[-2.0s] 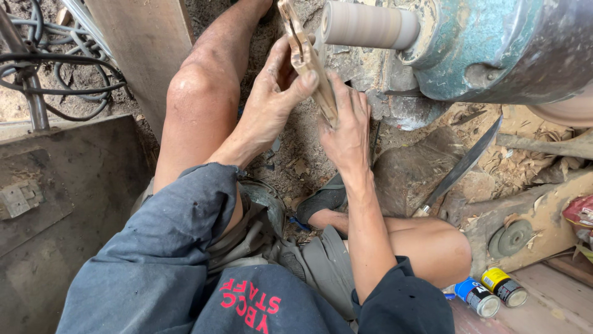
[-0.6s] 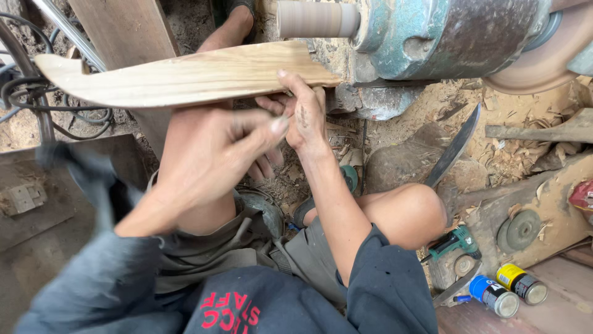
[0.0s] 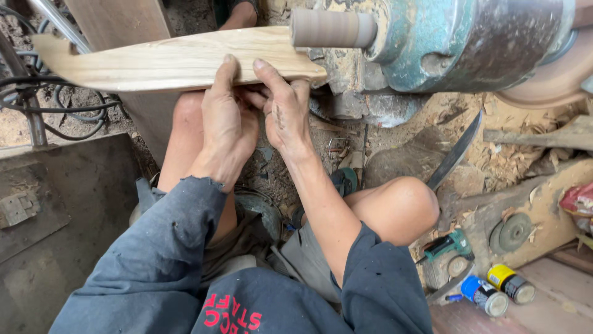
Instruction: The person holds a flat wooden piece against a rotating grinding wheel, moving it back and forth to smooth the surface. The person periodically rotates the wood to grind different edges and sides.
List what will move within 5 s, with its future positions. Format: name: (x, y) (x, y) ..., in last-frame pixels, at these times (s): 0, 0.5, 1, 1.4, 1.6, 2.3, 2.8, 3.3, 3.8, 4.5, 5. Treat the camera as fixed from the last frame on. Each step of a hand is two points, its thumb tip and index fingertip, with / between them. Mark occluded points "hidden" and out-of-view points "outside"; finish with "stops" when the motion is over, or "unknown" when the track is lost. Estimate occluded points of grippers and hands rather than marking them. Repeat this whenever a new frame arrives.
flat carved wooden sheath: (181, 61) (192, 50) (186, 76) (236, 85) (246, 83) (270, 81) (306, 73) (309, 62) (285, 74) (323, 54) (327, 92)
left hand: (225, 57)/(240, 41) (227, 53)/(245, 51) (228, 85)/(249, 81) (177, 58)/(192, 29) (191, 43)/(199, 21) (224, 37)/(239, 29) (271, 21)/(289, 23) outside (251, 20)/(295, 33) outside (279, 67)/(326, 63)
right hand: (261, 65)/(256, 53) (262, 57)/(256, 46) (264, 97)/(261, 79) (285, 171)/(286, 126) (302, 195)/(299, 132) (286, 156)/(283, 120) (304, 138)/(298, 110) (305, 111)/(296, 86) (287, 171)/(320, 120) (319, 106)/(316, 84) (318, 181)/(317, 149)

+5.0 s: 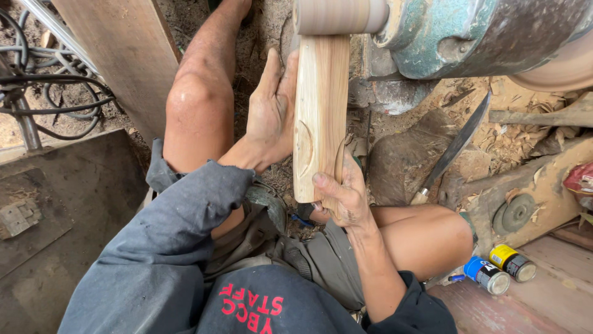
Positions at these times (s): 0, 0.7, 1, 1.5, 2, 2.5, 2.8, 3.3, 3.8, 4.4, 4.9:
flat carved wooden sheath: (322, 79) (324, 72) (324, 80) (323, 96) (326, 125) (323, 154) (324, 161) (319, 141) (307, 109) (296, 49) (291, 34)
left hand: (270, 54)/(321, 47) (271, 38)/(318, 30) (268, 31)/(317, 19) (277, 48)/(323, 36) (304, 77)/(327, 64) (310, 103)/(326, 75) (311, 114)/(327, 86) (301, 95)/(317, 70) (270, 49)/(298, 28) outside outside
right hand: (316, 175)/(315, 140) (317, 164)/(314, 129) (318, 175)/(318, 141) (315, 190)/(316, 149) (320, 220)/(316, 179) (316, 247)/(318, 204) (317, 255)/(317, 211) (310, 240)/(314, 198) (300, 206)/(306, 167) (302, 143)/(308, 112) (304, 117)/(304, 91)

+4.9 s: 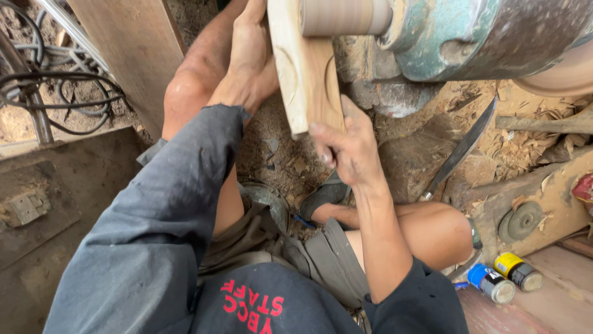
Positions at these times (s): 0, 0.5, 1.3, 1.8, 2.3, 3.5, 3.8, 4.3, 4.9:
flat carved wooden sheath: (300, 45) (321, 50) (309, 44) (279, 18) (268, 16) (423, 161) (518, 199) (574, 232) (546, 209)
left hand: outside outside/(317, 0) unknown
right hand: (311, 122)/(311, 98) (337, 81)/(323, 71) (335, 54)/(316, 40) (299, 81)/(295, 47) (295, 73)/(288, 39) (366, 224)/(368, 208) (394, 196)/(390, 186) (405, 155)/(410, 143) (411, 86)/(426, 74)

